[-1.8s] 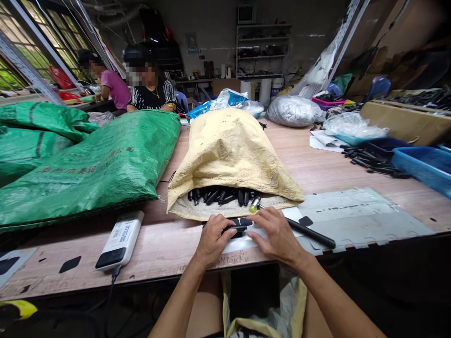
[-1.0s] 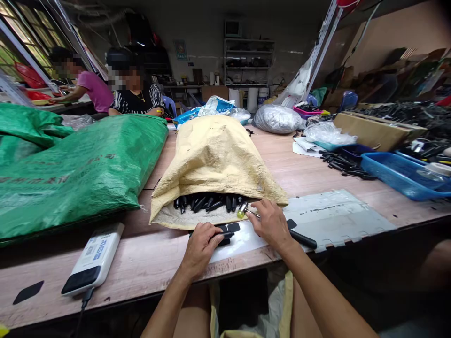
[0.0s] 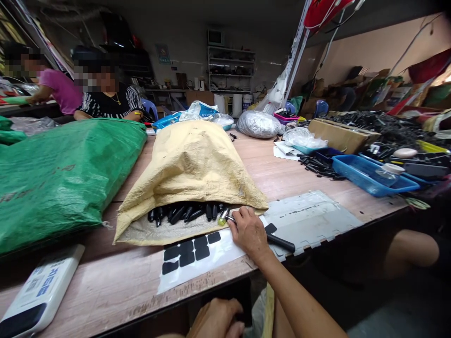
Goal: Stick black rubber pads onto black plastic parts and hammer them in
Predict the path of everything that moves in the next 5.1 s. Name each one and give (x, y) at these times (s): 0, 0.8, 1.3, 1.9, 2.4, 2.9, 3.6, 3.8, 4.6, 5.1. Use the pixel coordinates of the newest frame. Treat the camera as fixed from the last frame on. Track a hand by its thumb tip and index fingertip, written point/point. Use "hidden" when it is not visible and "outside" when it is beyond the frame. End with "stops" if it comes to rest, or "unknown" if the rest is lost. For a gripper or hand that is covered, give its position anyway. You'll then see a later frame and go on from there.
small mallet with yellow tip and black handle: (256, 232) (259, 233) (259, 234) (237, 260) (242, 263) (258, 237) stops
black plastic part: hidden (191, 222) (194, 247) (194, 251) (195, 251) (193, 251) (194, 250) (195, 250) hidden hidden
left hand: (241, 323)/(248, 315) (193, 225)/(192, 223) (196, 250)/(197, 246) (195, 256)/(198, 249) (195, 256)/(199, 248) (191, 258)/(194, 250) (193, 254)/(195, 249) (194, 254)/(196, 250) (231, 337)/(236, 328) (218, 264)/(222, 264)
right hand: (231, 221)/(234, 220) (231, 221)/(234, 220) (238, 222)/(238, 222) (215, 248)/(203, 236) (222, 250)/(207, 236) (234, 228)/(230, 223) (204, 251)/(210, 255) (204, 252)/(210, 256) (229, 226)/(231, 227) (229, 226)/(231, 226)

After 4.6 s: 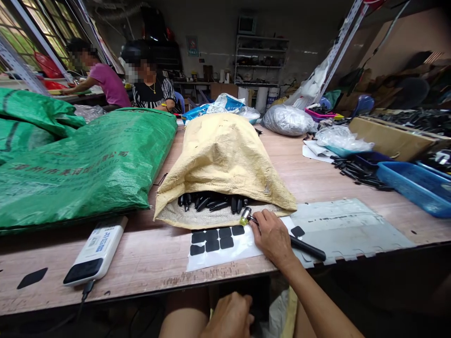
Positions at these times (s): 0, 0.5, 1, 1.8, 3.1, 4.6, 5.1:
small mallet with yellow tip and black handle: (282, 235) (283, 234) (284, 234) (281, 234) (276, 252) (277, 226) (277, 225)
black plastic part: hidden hidden (219, 205) (218, 239) (220, 239) hidden hidden
left hand: (248, 325)/(253, 318) (243, 255)/(247, 256) (220, 208)/(220, 207) (225, 241)/(224, 237) (223, 242)/(224, 239) (253, 337)/(257, 322) (227, 238)/(227, 243)
right hand: (253, 221)/(255, 222) (253, 221)/(255, 222) (253, 221)/(255, 221) (255, 221)/(253, 219) (246, 236)/(238, 230) (252, 223)/(249, 220) (252, 224)/(249, 220)

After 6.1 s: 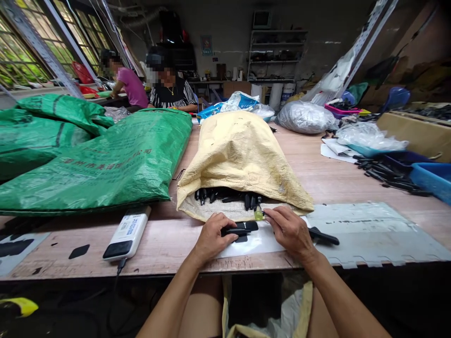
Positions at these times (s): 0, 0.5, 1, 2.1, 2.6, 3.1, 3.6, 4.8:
small mallet with yellow tip and black handle: (296, 227) (276, 245) (289, 244) (293, 224) (293, 224) (294, 224) (294, 223) (285, 248)
black plastic part: (235, 231) (230, 230) (235, 229) (235, 229) (246, 245) hidden hidden hidden
left hand: (235, 235)/(237, 229) (237, 235)/(234, 234) (233, 234)/(237, 230) (234, 229)/(237, 229) (248, 255)/(252, 250) (262, 315)/(264, 303) (231, 201)/(229, 197) (243, 237)/(237, 236)
right hand: (268, 218)/(262, 210) (247, 232)/(239, 225) (258, 227)/(251, 221) (267, 219)/(263, 214) (267, 219)/(264, 216) (267, 219)/(265, 216) (268, 219)/(265, 216) (258, 236)/(247, 222)

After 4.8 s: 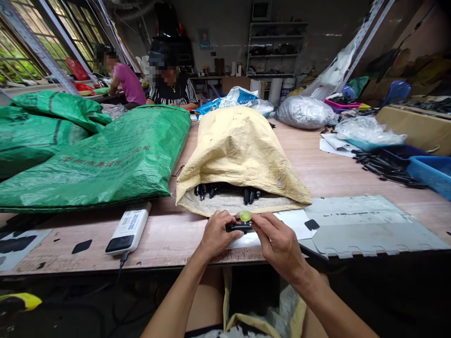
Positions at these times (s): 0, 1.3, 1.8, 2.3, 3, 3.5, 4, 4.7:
small mallet with yellow tip and black handle: (283, 239) (300, 226) (301, 226) (300, 226) (300, 226) (301, 225) (281, 237) (290, 240)
black plastic part: (238, 226) (239, 227) (279, 297) hidden hidden hidden hidden hidden
black plastic part: hidden hidden hidden hidden (239, 202) (237, 227) stops
left hand: (242, 231)/(237, 229) (237, 230)/(242, 225) (270, 297)/(276, 293) (279, 310)/(279, 302) (243, 208)/(239, 208) (236, 232)/(237, 225) (236, 230)/(233, 230) (233, 231)/(235, 226)
right hand: (257, 229)/(246, 215) (272, 215)/(266, 211) (272, 215)/(266, 210) (271, 215)/(266, 211) (271, 215)/(267, 210) (272, 213)/(267, 208) (248, 227)/(239, 220) (260, 222)/(252, 215)

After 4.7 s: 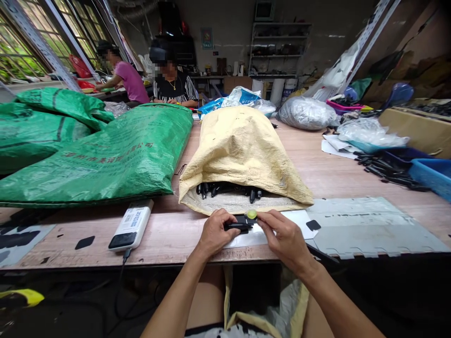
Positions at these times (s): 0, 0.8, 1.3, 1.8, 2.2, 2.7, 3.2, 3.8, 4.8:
small mallet with yellow tip and black handle: (292, 239) (302, 226) (303, 225) (303, 226) (304, 225) (304, 225) (299, 230) (291, 239) (301, 220)
black plastic part: (237, 225) (238, 229) (274, 295) hidden hidden hidden hidden hidden hidden
black plastic part: hidden hidden hidden hidden (247, 197) (239, 212) (240, 225) stops
left hand: (235, 230)/(237, 225) (235, 233)/(237, 227) (264, 296)/(268, 288) (262, 305)/(263, 296) (253, 199)/(250, 200) (236, 217)/(237, 214) (240, 229)/(241, 223) (241, 227)/(243, 223) (236, 229)/(238, 224)
right hand: (262, 221)/(254, 214) (273, 215)/(268, 210) (273, 215)/(268, 211) (272, 215)/(268, 211) (272, 215)/(268, 211) (272, 215)/(268, 211) (268, 214)/(261, 206) (257, 223)/(248, 214) (272, 211)/(268, 208)

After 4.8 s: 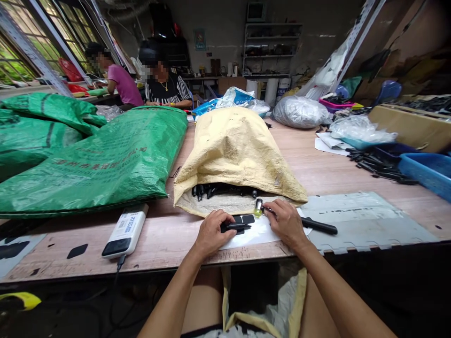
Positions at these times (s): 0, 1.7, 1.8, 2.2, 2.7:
left hand: (233, 230)/(234, 224) (341, 306)/(312, 259) (336, 300)/(315, 264) (334, 288)/(307, 249) (330, 289)/(306, 248)
right hand: (268, 211)/(264, 207) (288, 167)/(289, 168) (287, 168)/(289, 169) (287, 169)/(287, 172) (287, 175)/(286, 172)

